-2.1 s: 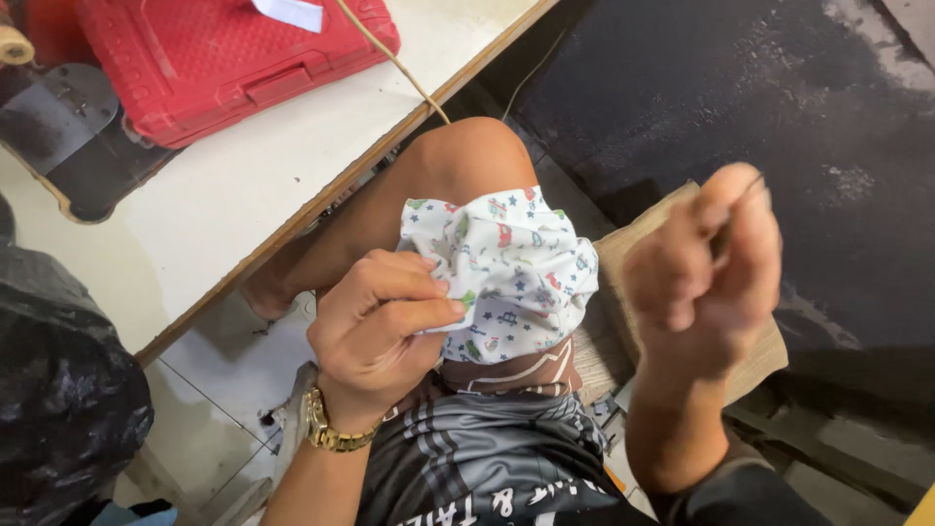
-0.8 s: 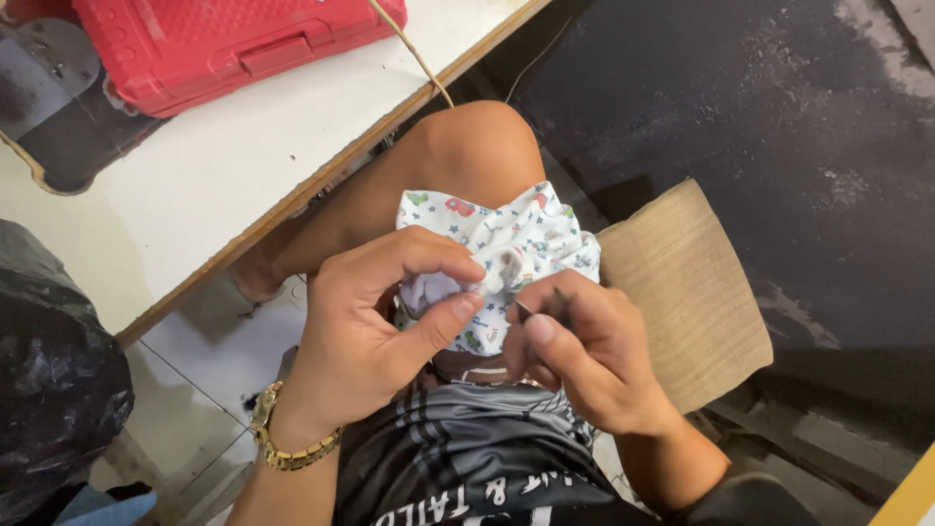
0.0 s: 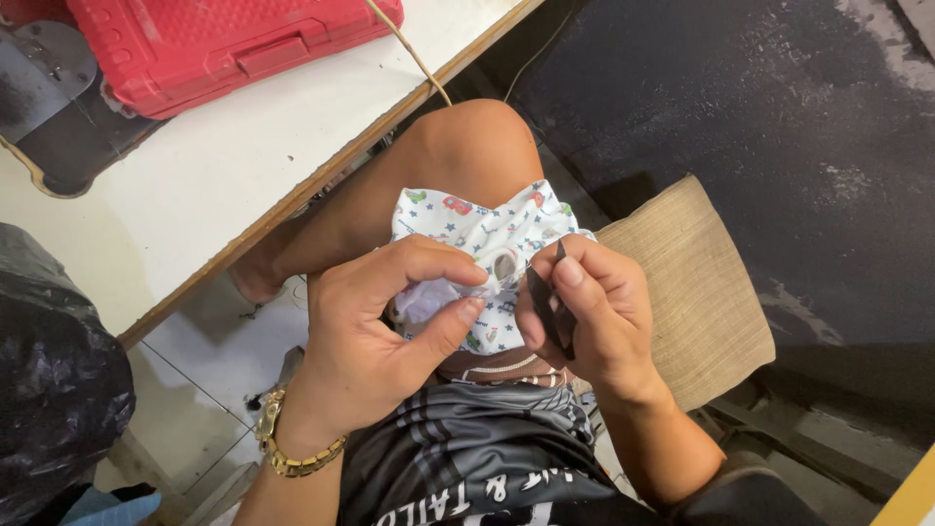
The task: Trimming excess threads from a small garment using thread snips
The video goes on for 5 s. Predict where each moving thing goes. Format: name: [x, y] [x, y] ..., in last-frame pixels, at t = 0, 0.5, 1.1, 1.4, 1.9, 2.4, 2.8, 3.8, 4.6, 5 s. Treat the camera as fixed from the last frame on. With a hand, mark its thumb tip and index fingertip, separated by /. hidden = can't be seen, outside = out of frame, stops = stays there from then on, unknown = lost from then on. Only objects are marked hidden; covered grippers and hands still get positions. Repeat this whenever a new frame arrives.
white printed baby garment: [488, 263] [492, 263] [474, 272] [456, 277] [376, 282] [349, 287] outside [238, 349] [234, 378] [223, 375]
black thread snips: [552, 304] [642, 260] [554, 292] [543, 302] [552, 229] [470, 235] [345, 454] [304, 385] [292, 372] [361, 311]
left hand: [477, 297]/[475, 287] [484, 303]/[483, 307] [445, 302]/[444, 300] [428, 261]/[434, 247] [239, 271]/[209, 270] [345, 281]/[341, 244] [135, 398]/[151, 421] [212, 349]/[180, 404] [142, 347]/[193, 394] [124, 347]/[183, 397]
right hand: [565, 263]/[541, 287] [682, 236]/[638, 265] [470, 305]/[487, 297] [487, 321]/[488, 316] [504, 235]/[506, 245] [413, 252]/[425, 260] outside/[256, 485] [279, 415]/[269, 355] [268, 343]/[260, 342] [280, 321]/[278, 320]

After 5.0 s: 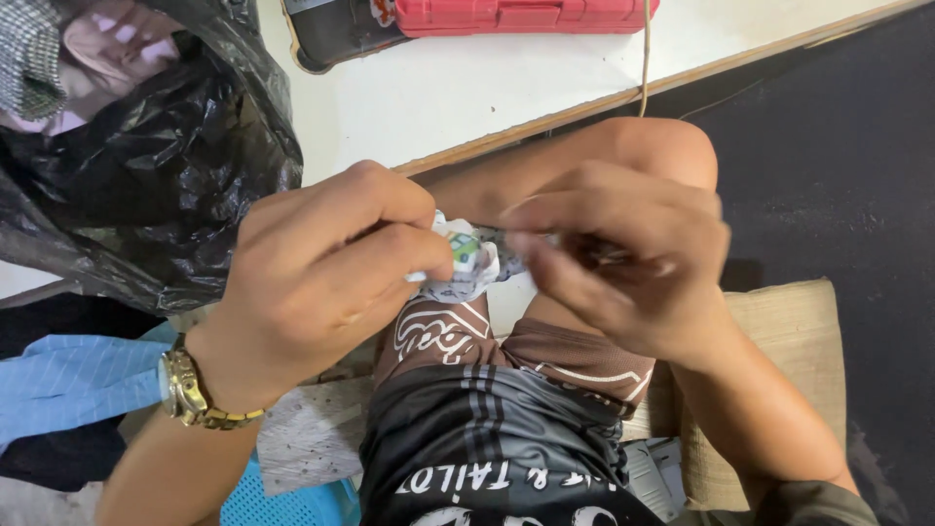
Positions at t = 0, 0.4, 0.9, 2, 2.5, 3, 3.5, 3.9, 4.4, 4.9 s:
white printed baby garment: [463, 259] [470, 263] [460, 266] [462, 250] [424, 277] [430, 260] [451, 256] [454, 257] [450, 275] [447, 264]
black thread snips: [602, 254] [565, 267] [558, 257] [542, 284] [549, 282] [501, 283] [516, 275] [548, 246] [564, 256] [555, 248]
left hand: [402, 202]/[430, 262] [417, 202]/[422, 255] [449, 221]/[471, 237] [461, 218]/[486, 192] [422, 241]/[430, 286] [475, 282]/[449, 300] [493, 265]/[487, 281] [450, 231]/[463, 260] [457, 274]/[470, 299] [460, 300]/[464, 299]
right hand: [523, 235]/[523, 233] [515, 268]/[519, 272] [491, 264]/[490, 252] [462, 304]/[512, 249] [567, 281]/[509, 267] [513, 264]/[505, 277] [527, 253]/[505, 262] [542, 259]/[523, 245] [524, 278]/[520, 236] [545, 266]/[517, 224]

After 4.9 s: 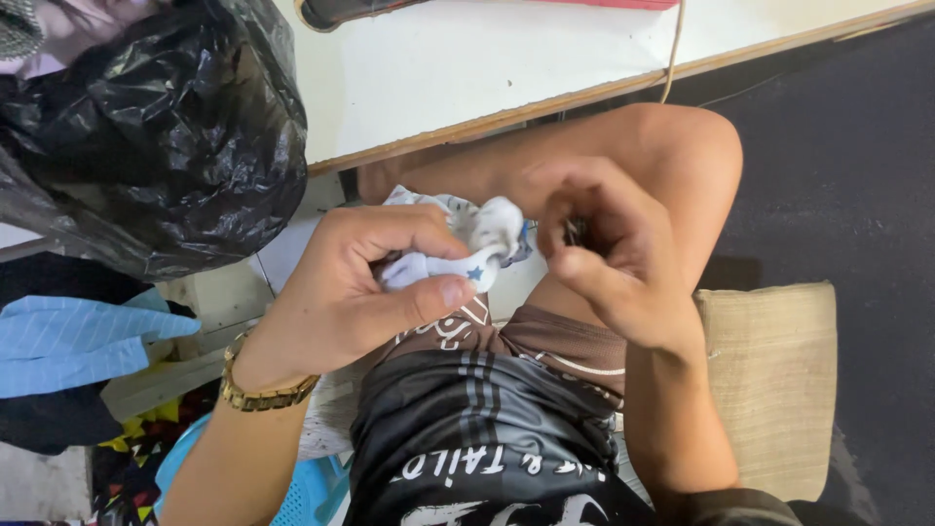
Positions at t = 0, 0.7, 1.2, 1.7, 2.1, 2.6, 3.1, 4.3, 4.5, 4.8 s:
white printed baby garment: [457, 245] [460, 242] [459, 238] [468, 252] [452, 234] [427, 230] stops
black thread snips: [573, 234] [522, 289] [547, 275] [549, 253] [534, 226] [497, 255] [502, 254] [491, 269] [470, 294] [489, 253]
left hand: [471, 285]/[473, 283] [462, 249]/[471, 271] [492, 282]/[467, 285] [480, 265]/[482, 239] [447, 238]/[453, 223] [433, 266]/[441, 254] [453, 267]/[457, 258] [435, 244]/[448, 235] [422, 222]/[436, 219] [430, 240]/[450, 221]
right hand: [563, 253]/[533, 207] [523, 293]/[513, 292] [559, 259]/[552, 260] [502, 261]/[516, 274] [495, 234]/[500, 244] [452, 259]/[470, 280] [463, 258]/[476, 294] [462, 274]/[482, 292] [437, 283]/[452, 304] [466, 255]/[466, 283]

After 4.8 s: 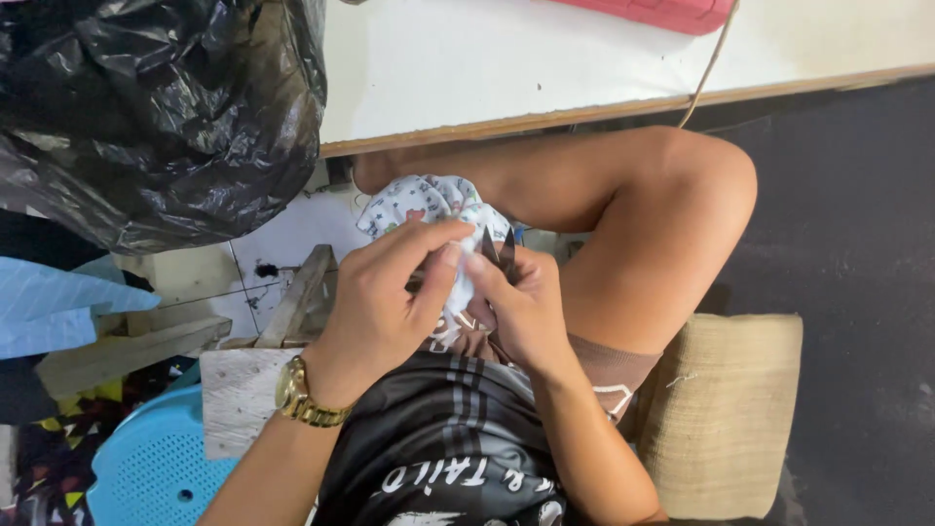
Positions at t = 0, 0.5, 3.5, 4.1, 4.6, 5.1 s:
white printed baby garment: [438, 226] [434, 229] hidden [477, 216] [447, 235] [422, 246]
black thread snips: [500, 256] [508, 248] hidden [484, 255] [465, 259] hidden
left hand: [452, 238]/[476, 220] [446, 248]/[475, 242] unknown

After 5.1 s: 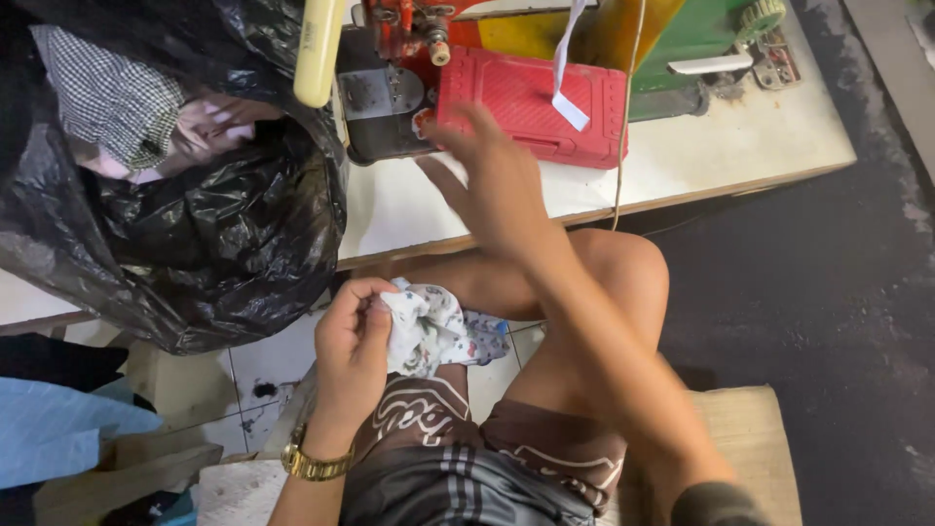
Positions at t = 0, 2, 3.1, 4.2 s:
white printed baby garment: [424, 329] [392, 344] [399, 348] [388, 337]
left hand: [381, 301]/[396, 297] [360, 308]/[367, 303] [377, 308]/[385, 306] [372, 324]/[378, 318]

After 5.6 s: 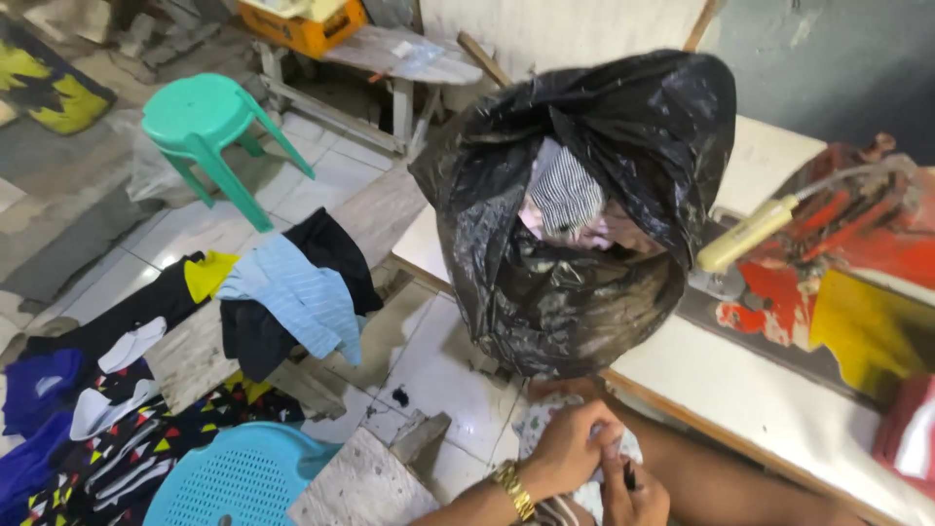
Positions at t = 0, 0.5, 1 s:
black thread snips: [630, 475] [652, 479] [646, 488]
left hand: [615, 431]/[612, 439] [616, 451]/[623, 449] [626, 439]/[631, 445]
right hand: [609, 444]/[609, 486] [625, 448]/[615, 491] [625, 458]/[615, 497]

